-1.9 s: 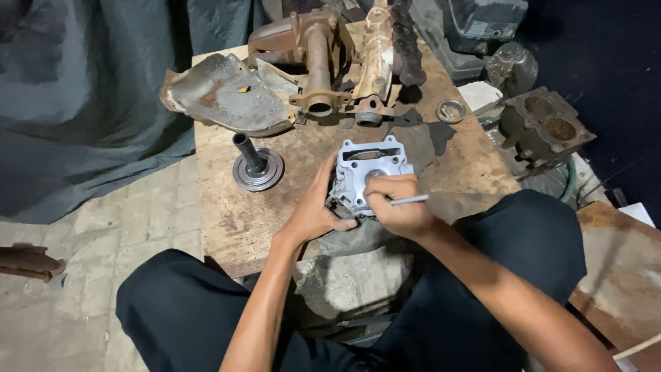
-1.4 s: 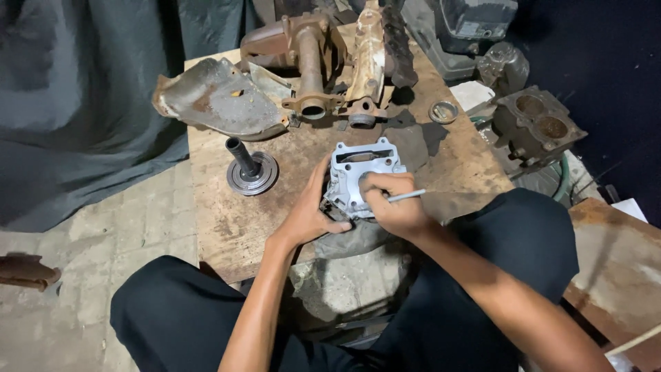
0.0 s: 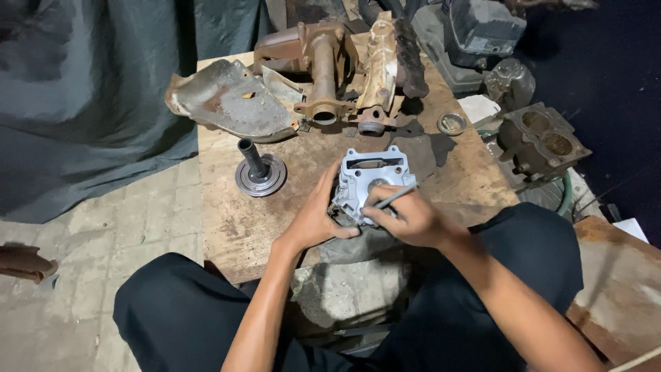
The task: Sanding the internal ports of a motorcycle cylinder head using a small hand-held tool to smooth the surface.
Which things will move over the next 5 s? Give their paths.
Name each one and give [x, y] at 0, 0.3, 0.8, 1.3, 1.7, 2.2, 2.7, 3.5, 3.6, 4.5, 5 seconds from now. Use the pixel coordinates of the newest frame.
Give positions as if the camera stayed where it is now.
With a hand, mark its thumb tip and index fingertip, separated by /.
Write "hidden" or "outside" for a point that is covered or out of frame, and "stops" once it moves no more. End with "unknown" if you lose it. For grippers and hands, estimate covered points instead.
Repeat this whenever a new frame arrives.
thin gray metal sanding tool: [390, 199] [380, 198] [381, 202] [376, 200] [379, 200] [376, 202] [371, 205] [376, 201] [371, 203] [379, 218] [417, 227]
right hand: [364, 209]/[372, 216] [353, 205]/[365, 213] [356, 211]/[365, 217] [356, 211]/[364, 218] [358, 201]/[362, 216] [356, 210]/[366, 218] [358, 213]/[364, 219] [353, 206]/[360, 216] [355, 212]/[361, 218] [355, 220]/[370, 226] [389, 210]/[389, 227]

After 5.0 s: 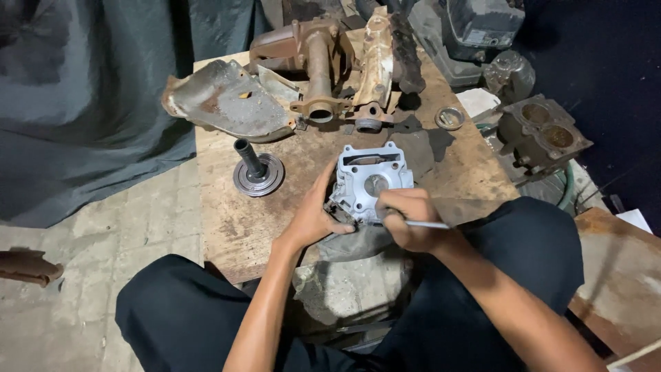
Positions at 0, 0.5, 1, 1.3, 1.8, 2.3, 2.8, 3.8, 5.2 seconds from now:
thin gray metal sanding tool: [413, 223] [395, 210] [395, 205] [397, 207] [394, 214] [388, 211] [391, 209] [393, 218] [392, 216]
right hand: [385, 207]/[385, 223] [379, 194]/[375, 218] [379, 188]/[371, 211] [381, 190]/[365, 210] [380, 196]/[377, 220] [374, 192]/[366, 215] [379, 194]/[365, 215] [382, 204]/[357, 215] [377, 196]/[372, 220]

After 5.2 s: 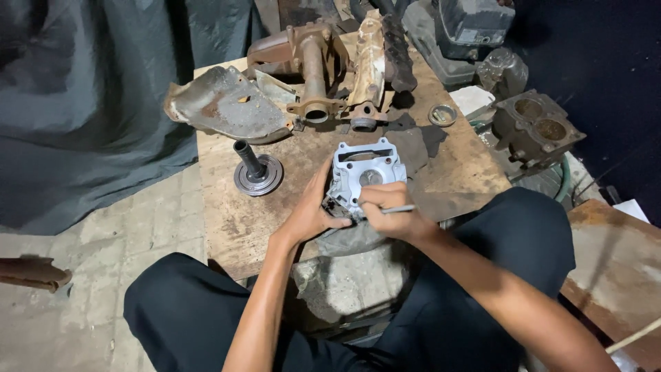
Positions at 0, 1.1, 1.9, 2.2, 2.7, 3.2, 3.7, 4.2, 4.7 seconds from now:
thin gray metal sanding tool: [387, 210] [376, 217] [379, 212] [434, 170] [449, 183] [413, 207] [439, 192] [424, 206] [440, 198]
right hand: [372, 192]/[368, 214] [362, 198]/[361, 214] [368, 202]/[362, 216] [412, 154]/[410, 164] [422, 178]/[419, 168] [399, 193]/[398, 205] [426, 183]/[418, 196] [412, 189]/[411, 209] [423, 184]/[425, 203]

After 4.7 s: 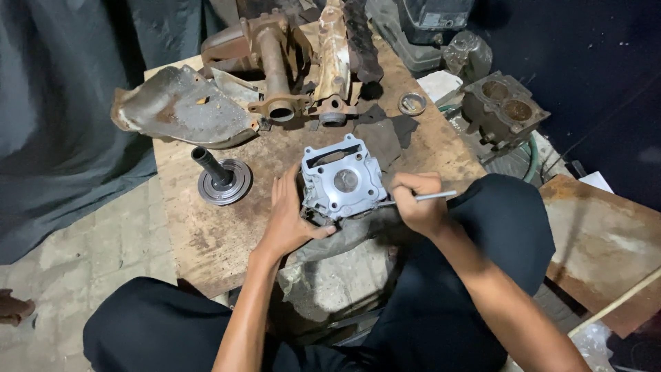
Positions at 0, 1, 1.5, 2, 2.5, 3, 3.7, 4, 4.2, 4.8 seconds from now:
thin gray metal sanding tool: [418, 198] [421, 195] [400, 208] [405, 194] [398, 203] [375, 209] [383, 214] [412, 206] [412, 202] [369, 197]
right hand: [401, 184]/[404, 204] [406, 183]/[409, 202] [384, 192]/[384, 213] [385, 183]/[384, 201] [379, 188]/[382, 211] [357, 193]/[348, 208] [361, 193]/[358, 214] [390, 188]/[379, 196] [402, 178]/[383, 181] [344, 182]/[353, 206]

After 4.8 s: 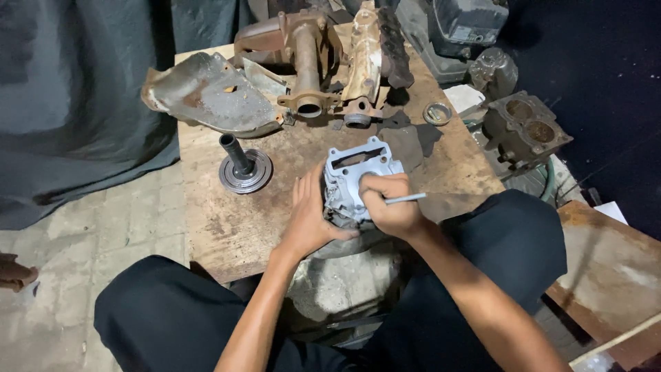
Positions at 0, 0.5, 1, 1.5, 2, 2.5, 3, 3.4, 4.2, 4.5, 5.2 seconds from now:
right hand: [371, 182]/[379, 208] [374, 189]/[373, 213] [376, 191]/[360, 209] [376, 182]/[362, 206] [372, 190]/[373, 215] [373, 193]/[360, 215] [372, 187]/[362, 211] [373, 188]/[361, 209] [374, 182]/[368, 212] [375, 181]/[368, 209] [371, 193]/[358, 213]

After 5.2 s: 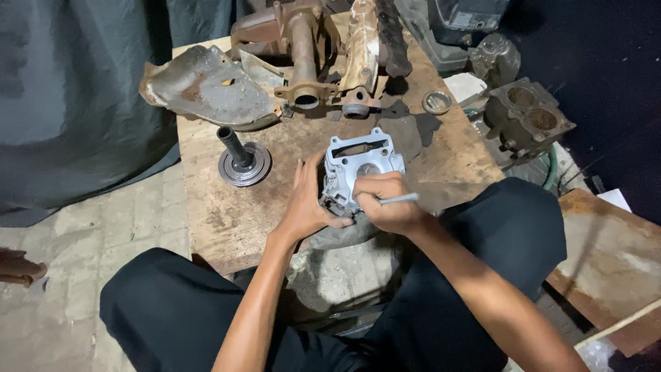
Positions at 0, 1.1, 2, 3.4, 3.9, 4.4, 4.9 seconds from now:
thin gray metal sanding tool: [389, 200] [397, 210] [403, 202] [399, 220] [442, 198] [411, 186] [411, 205]
left hand: [359, 225]/[328, 151] [366, 232]/[329, 153] [361, 234]/[329, 156] [365, 233]/[330, 154] [361, 234]/[326, 153] [376, 221]/[318, 154] [349, 172]/[321, 141]
right hand: [370, 184]/[357, 204] [382, 191]/[378, 208] [381, 189]/[383, 210] [369, 192]/[381, 219] [429, 171]/[410, 180] [389, 164]/[388, 162] [392, 185]/[395, 206]

